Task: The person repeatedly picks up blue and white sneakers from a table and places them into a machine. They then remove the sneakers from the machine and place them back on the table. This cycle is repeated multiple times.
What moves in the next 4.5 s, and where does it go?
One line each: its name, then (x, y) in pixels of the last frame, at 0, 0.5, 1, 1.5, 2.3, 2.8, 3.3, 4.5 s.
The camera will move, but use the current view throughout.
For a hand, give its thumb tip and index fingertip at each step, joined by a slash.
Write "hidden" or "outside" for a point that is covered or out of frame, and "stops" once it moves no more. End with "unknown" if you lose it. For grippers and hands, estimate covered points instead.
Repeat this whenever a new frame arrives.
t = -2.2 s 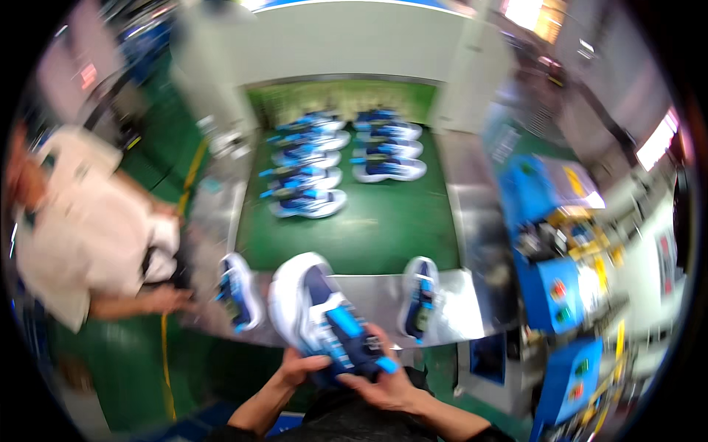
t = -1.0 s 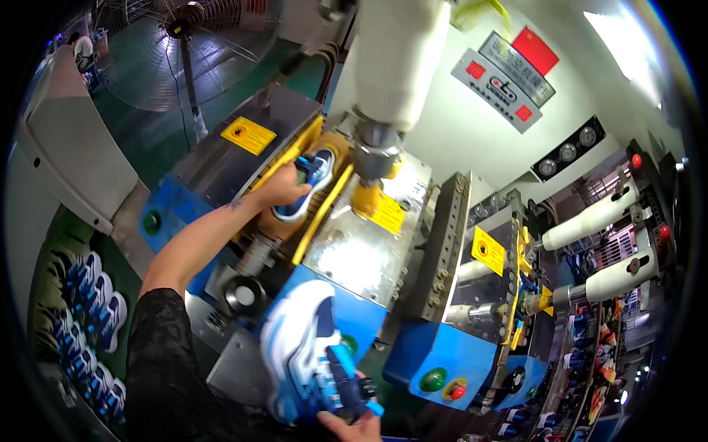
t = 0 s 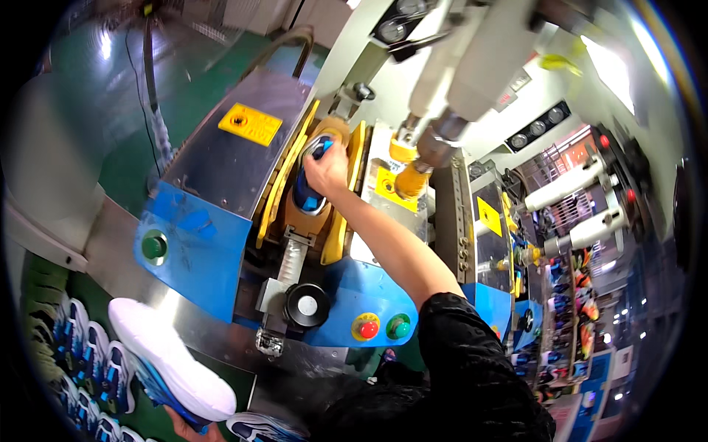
blue and white sneaker: (315, 175) (334, 191) stops
blue and white sneaker: (171, 365) outside outside outside hidden hidden hidden hidden
blue and white sneaker: (265, 429) (265, 429) (265, 429) (263, 433) outside hidden hidden hidden
left hand: (170, 408)/(164, 391) outside/(243, 441) outside outside outside outside outside outside
right hand: (313, 156)/(336, 137) (384, 357)/(394, 313) (387, 438)/outside (275, 441)/(272, 424) outside outside outside unknown

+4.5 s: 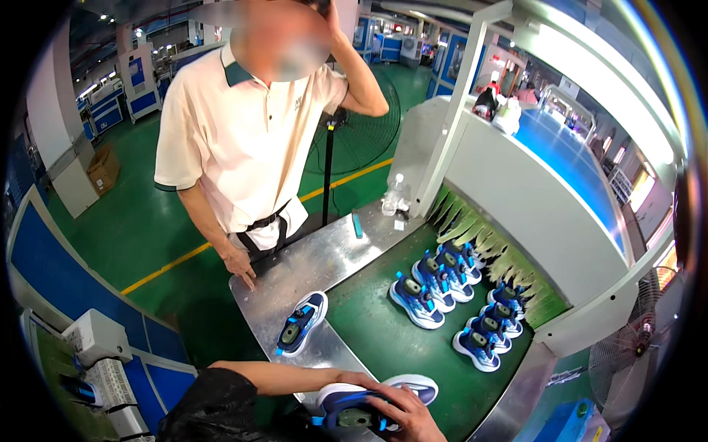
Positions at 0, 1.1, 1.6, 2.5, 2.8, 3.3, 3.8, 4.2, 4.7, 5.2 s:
blue and white sneaker: (374, 404) (372, 403) outside hidden hidden hidden hidden hidden hidden hidden
left hand: (380, 383)/(388, 398) (376, 408)/(394, 398) outside/(445, 439) unknown
right hand: (385, 430)/(381, 398) outside/(400, 431) outside unknown

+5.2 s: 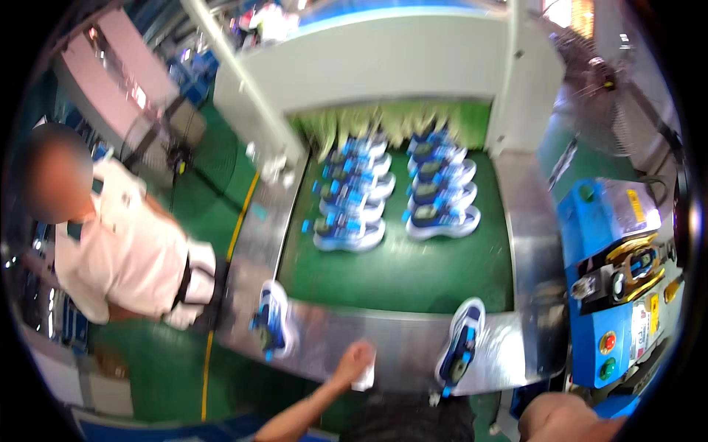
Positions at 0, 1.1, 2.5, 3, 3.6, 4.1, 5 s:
blue and white sneaker: (272, 319) (275, 302) (341, 316) (345, 313) (345, 314) (293, 322) (266, 319)
blue and white sneaker: (461, 345) (463, 330) (371, 317) (368, 317) (360, 322) (329, 328) (294, 328)
left hand: (372, 352)/(368, 339) (276, 321)/(249, 316) (356, 339)/(335, 320) (358, 336)/(338, 319) (359, 334)/(338, 314) (304, 339)/(285, 320) (304, 337)/(295, 328)
right hand: (560, 364)/(540, 352) (450, 344)/(479, 331) (358, 348)/(375, 332) (354, 344)/(370, 326) (349, 346)/(366, 333) (326, 352)/(341, 328) (394, 355)/(393, 349)

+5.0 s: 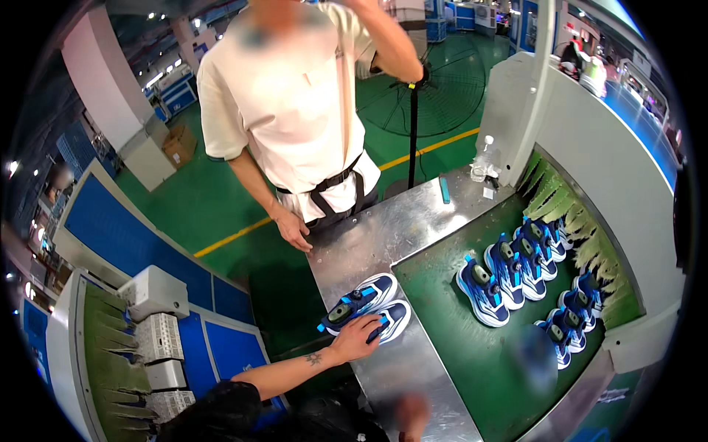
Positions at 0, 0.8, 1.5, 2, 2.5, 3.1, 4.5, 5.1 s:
blue and white sneaker: (482, 292) (484, 293) (482, 302) (443, 382) outside outside hidden hidden
left hand: (377, 338)/(379, 325) (390, 332)/(392, 327) (393, 327)/(393, 322) (452, 364)/(464, 367) outside unknown
right hand: (401, 403)/(406, 399) (486, 316)/(510, 298) (481, 310)/(502, 306) (449, 429)/(488, 410) outside unknown

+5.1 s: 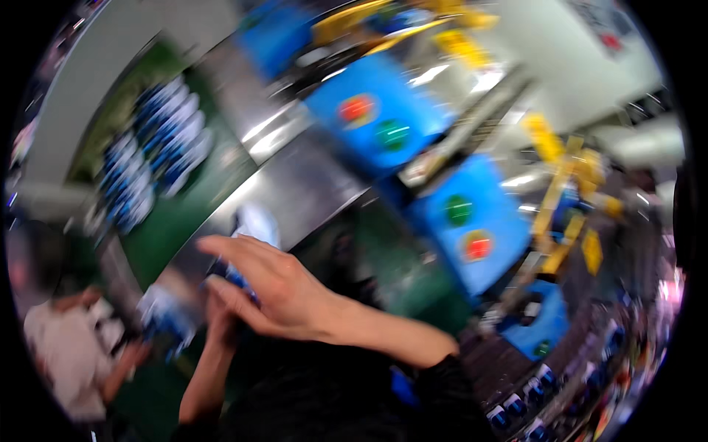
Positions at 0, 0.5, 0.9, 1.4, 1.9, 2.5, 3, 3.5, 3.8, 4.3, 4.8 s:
blue and white sneaker: (398, 19) (398, 19) (398, 19) (398, 19) (398, 19) outside (187, 116) (192, 101) (213, 171) (166, 285) (126, 266)
blue and white sneaker: (246, 249) (233, 227) (233, 227) (233, 227) (233, 227) (233, 227) (233, 227) (233, 227) (233, 227) (233, 227) (218, 256)
blue and white sneaker: (186, 160) (186, 160) (180, 183) (110, 244) (293, 152) (338, 45) (374, 28) (346, 8) (346, 8) (346, 8) hidden
left hand: (237, 298)/(233, 278) (201, 259)/(189, 253) (179, 265)/(177, 261) (103, 261)/(130, 233) (272, 78)/(264, 62) (300, 3)/(305, 9) (166, 151)/(178, 156) (163, 157)/(184, 143) (205, 219)/(218, 192) (146, 260)/(157, 252) (130, 235)/(145, 232)
right hand: (213, 302)/(200, 254) (110, 252)/(102, 242) (181, 192)/(173, 180) (129, 268)/(124, 226) (289, 204)/(328, 158) (352, 48)/(367, 63) (372, 14)/(394, 12) (340, 127)/(362, 84) (272, 191)/(304, 143) (238, 251)/(268, 229) (214, 280)/(232, 262)

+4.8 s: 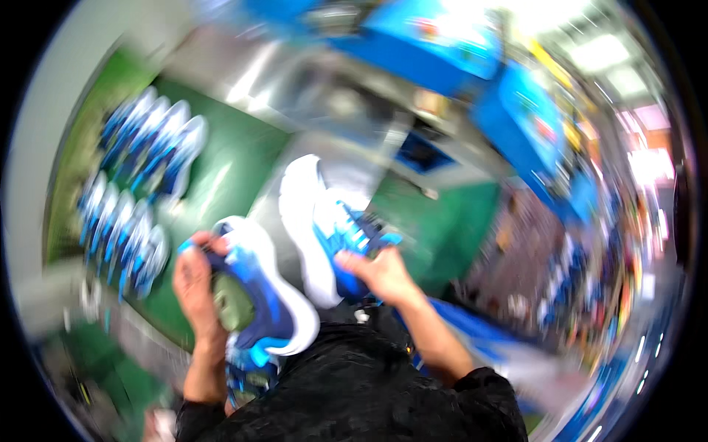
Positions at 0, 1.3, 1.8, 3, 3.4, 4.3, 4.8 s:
blue and white sneaker: (590, 76) (590, 76) (590, 76) (590, 76) (515, 79) (362, 189) (408, 125)
blue and white sneaker: (147, 261) (147, 261) (147, 302) (498, 178) (514, 208) (494, 88) (534, 64)
left hand: (196, 256)/(215, 244) (204, 285)/(199, 274) (149, 320)/(140, 320) (482, 147)/(465, 110) (486, 79)/(477, 55) (299, 246)/(286, 242) (320, 181)/(314, 175)
right hand: (339, 261)/(342, 234) (294, 301)/(289, 270) (128, 310)/(118, 297) (521, 211)/(509, 193) (538, 230)/(526, 221) (490, 78)/(504, 77) (467, 66)/(481, 48)

